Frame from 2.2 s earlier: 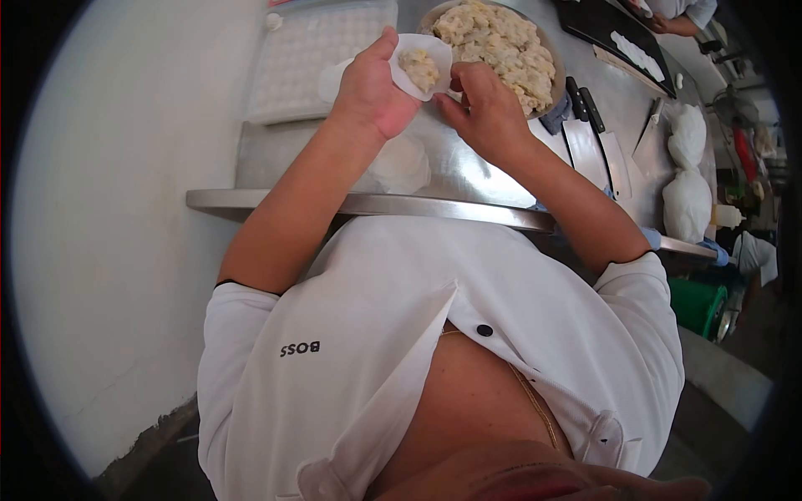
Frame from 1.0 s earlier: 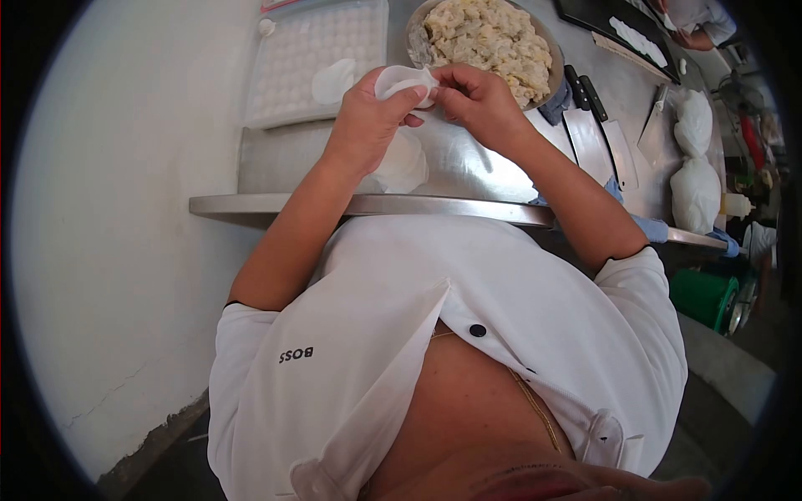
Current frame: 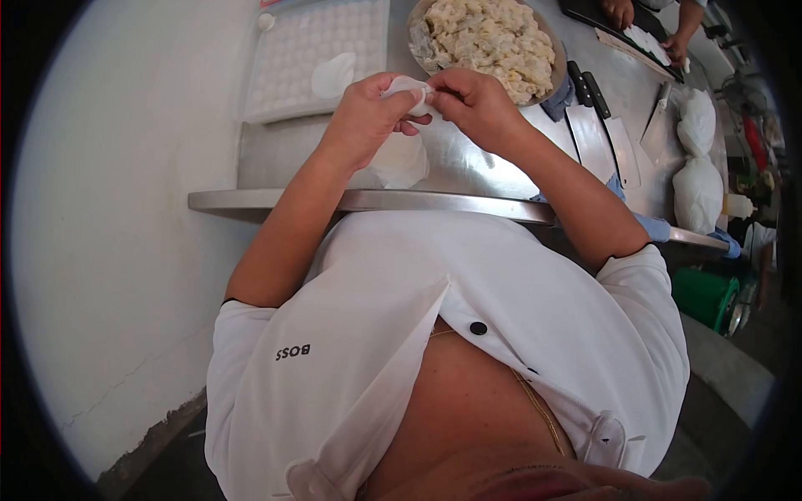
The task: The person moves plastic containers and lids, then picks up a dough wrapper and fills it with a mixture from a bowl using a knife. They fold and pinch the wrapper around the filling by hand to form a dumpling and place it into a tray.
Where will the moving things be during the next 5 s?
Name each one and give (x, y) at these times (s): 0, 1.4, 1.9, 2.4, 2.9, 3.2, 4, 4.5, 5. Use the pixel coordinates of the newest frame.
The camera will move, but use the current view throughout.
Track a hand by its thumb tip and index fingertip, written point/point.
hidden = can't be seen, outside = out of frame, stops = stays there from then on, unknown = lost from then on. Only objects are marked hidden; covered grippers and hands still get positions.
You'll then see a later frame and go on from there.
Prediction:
white dumpling wrapper with filling: (409, 94) (417, 100) (417, 103) (419, 104) (412, 118) (410, 129) (404, 123) (366, 114) (285, 38)
left hand: (421, 88)/(420, 81) (420, 93)/(422, 88) (419, 94)/(419, 88) (412, 93)/(416, 87) (390, 99)/(417, 100) (390, 112)/(416, 110) (388, 103)/(413, 105) (349, 98)/(369, 100) (264, 89)/(259, 85)
right hand: (434, 94)/(431, 91) (435, 96)/(433, 93) (433, 97)/(433, 89) (433, 96)/(431, 88) (427, 106)/(418, 107) (417, 117)/(416, 116) (419, 108)/(416, 112) (381, 100)/(381, 91) (275, 38)/(286, 27)

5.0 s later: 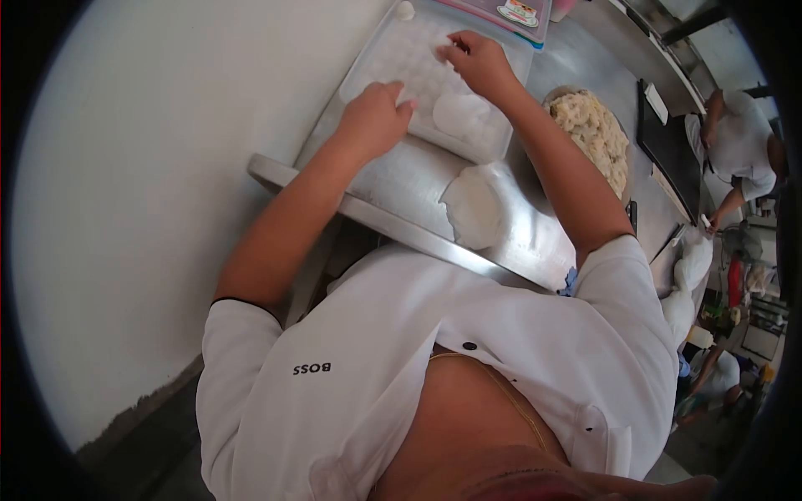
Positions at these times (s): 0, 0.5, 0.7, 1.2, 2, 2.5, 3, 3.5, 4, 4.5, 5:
white dumpling wrapper with filling: (446, 53) (417, 11) (414, 12) (422, 15) stops
white dumpling wrapper: (461, 115) (461, 115) (461, 115) (461, 115) (548, 147) (516, 196) (507, 193) (544, 159) (528, 172) (526, 167) (538, 169)
metal filling knife: hidden hidden hidden hidden (594, 301) (594, 301) (584, 217) (581, 200) (585, 194) (589, 199) (583, 213)
left hand: (413, 95)/(399, 83) (415, 136)/(400, 119) (416, 136)/(399, 120) (418, 135)/(403, 122) (519, 196)/(509, 200) (517, 155)/(526, 172) (514, 159)/(518, 165) (546, 162)/(535, 157) (548, 142)/(540, 149) (545, 130)/(540, 142) (551, 128)/(549, 138)
right hand: (441, 47)/(448, 40) (415, 8)/(425, 9) (414, 9)/(422, 9) (463, 93)/(464, 93) (553, 116)/(551, 113) (516, 239)/(513, 223) (581, 235)/(579, 218) (580, 203)/(574, 196) (584, 204)/(576, 192) (588, 213)/(580, 201) (576, 244)/(572, 222)

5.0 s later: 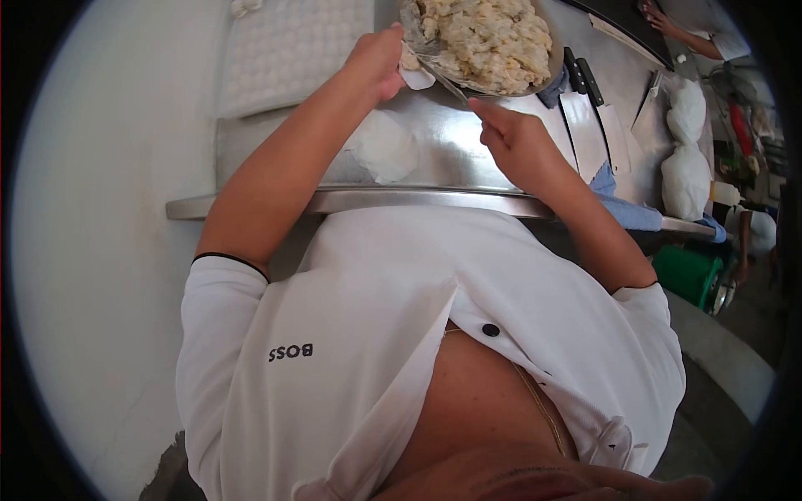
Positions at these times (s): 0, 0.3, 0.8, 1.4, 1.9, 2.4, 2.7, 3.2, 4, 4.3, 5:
white dumpling wrapper: (415, 68) (397, 51) (407, 50) (416, 59) (417, 68) (420, 80) (421, 83) (422, 87) (425, 90) stops
metal filling knife: (449, 84) (454, 70) (474, 82) hidden hidden hidden hidden (453, 56) stops
left hand: (400, 20)/(413, 32) (382, 13)/(400, 23) (372, 6)/(402, 16) (387, 19)/(422, 26) (416, 56)/(436, 59) (434, 81)/(431, 69) (436, 82)/(428, 70) (430, 82)/(428, 77) (427, 84)/(427, 75) (431, 88)/(429, 80) (423, 84)/(427, 80)
right hand: (489, 126)/(475, 103) (500, 124)/(485, 97) (499, 103)/(499, 94) (445, 81)/(447, 67) (450, 76)/(448, 78) (445, 82)/(441, 84) (444, 85)/(441, 82) stops

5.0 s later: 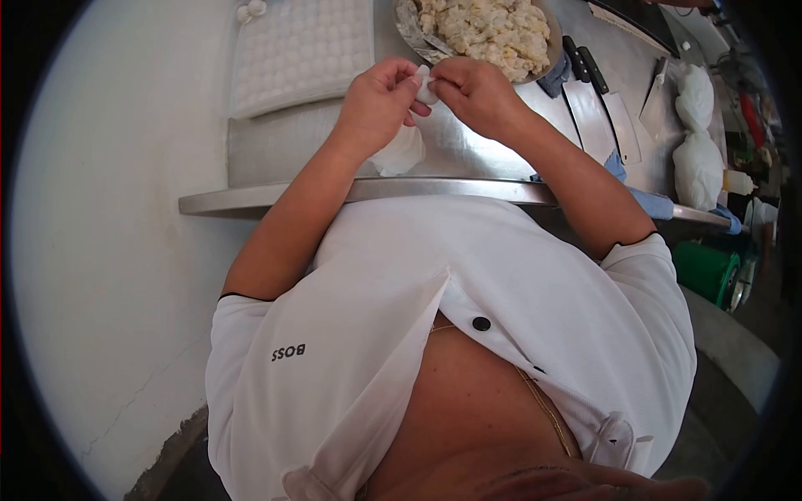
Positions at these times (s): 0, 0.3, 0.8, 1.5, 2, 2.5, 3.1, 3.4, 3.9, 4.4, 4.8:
white dumpling wrapper: (424, 85) (426, 84) (427, 80) (425, 83) (423, 69) (412, 93) (330, 92) (284, 53) outside hidden hidden
left hand: (416, 74)/(421, 71) (419, 73)/(424, 74) (406, 63)/(417, 65) (407, 66)/(427, 76) (426, 74)/(417, 51) (392, 77)/(415, 81) (311, 80)/(329, 82) (248, 76)/(260, 76) (261, 107)/(253, 107) (265, 111)/(254, 112) (262, 109)/(257, 114)
right hand: (436, 81)/(436, 75) (439, 79)/(439, 75) (441, 73)/(436, 70) (432, 71)/(429, 78) (436, 60)/(435, 73) (427, 76)/(425, 88) (343, 96)/(342, 74) (282, 53)/(292, 47) (271, 0)/outside (249, 21)/(260, 19) (242, 31)/(252, 27)

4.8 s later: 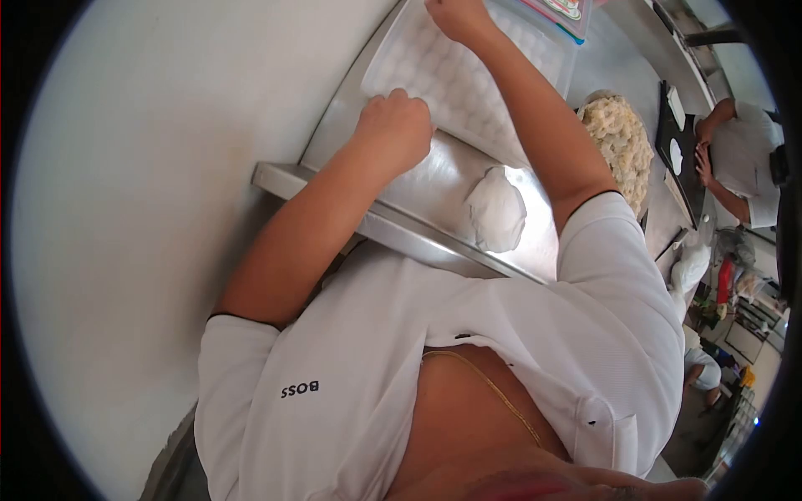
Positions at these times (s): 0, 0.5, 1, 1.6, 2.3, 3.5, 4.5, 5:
white dumpling wrapper: hidden hidden hidden hidden hidden (566, 252) (629, 202) (591, 222)
stack of dough wrappers: (496, 210) (496, 210) (496, 210) (496, 210) (501, 216) (549, 249) (542, 238) (551, 247)
translucent plastic tray: (470, 73) (470, 88) (461, 81) (463, 89) (476, 82) stops
left hand: (428, 125)/(411, 120) (386, 54)/(371, 51) (366, 59)/(362, 47) (391, 43)/(357, 55) (475, 186)/(447, 166) (565, 250)/(568, 231) (559, 234)/(554, 215) (596, 211)/(591, 215)
right hand: (431, 3)/(438, 5) (519, 163)/(553, 135) (531, 146)/(528, 140) (554, 159)/(533, 164) (510, 220)/(513, 211) (592, 239)/(586, 225) (651, 194)/(644, 189) (605, 233)/(593, 220)

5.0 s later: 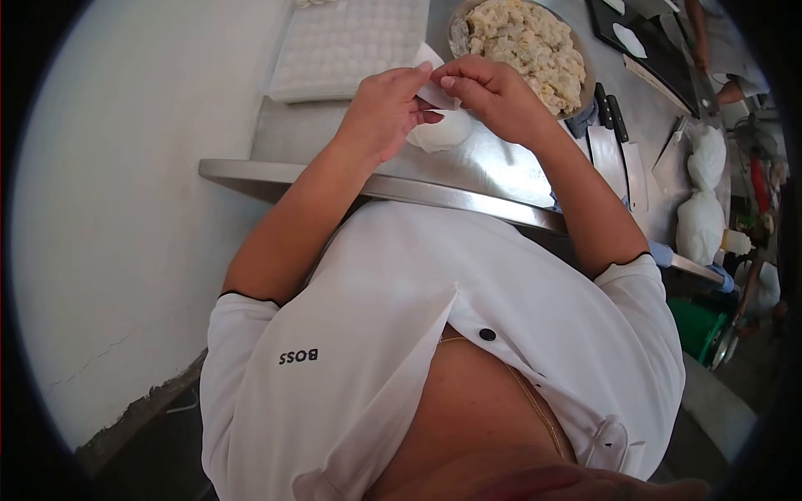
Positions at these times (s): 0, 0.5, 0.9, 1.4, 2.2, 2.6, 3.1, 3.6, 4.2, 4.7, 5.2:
white dumpling wrapper: (434, 78) (439, 92) (439, 89) (426, 88) (434, 96) (415, 108) (426, 93) (433, 92) (433, 86) (449, 63) (443, 68)
metal filling knife: (506, 99) (506, 99) (506, 99) (506, 99) (506, 99) (506, 99) (506, 99) (506, 99) (502, 88) (485, 69) (504, 85)
left hand: (424, 63)/(442, 76) (427, 81)/(439, 88) (415, 82)/(427, 87) (414, 81)/(421, 72) (412, 88)/(416, 88) (404, 70)/(438, 87) (401, 61)/(440, 68) (409, 59)/(446, 68) (431, 59)/(443, 81) (456, 58)/(439, 78) (448, 43)/(444, 61)
right hand: (449, 76)/(440, 77) (447, 87)/(450, 81) (464, 61)/(457, 64) (448, 78)/(441, 78) (451, 77)/(449, 80) (440, 135)/(430, 124) (445, 142)/(442, 126) (460, 146)/(454, 123) (527, 129)/(531, 118) (520, 92)/(513, 82) (547, 111)/(532, 95)

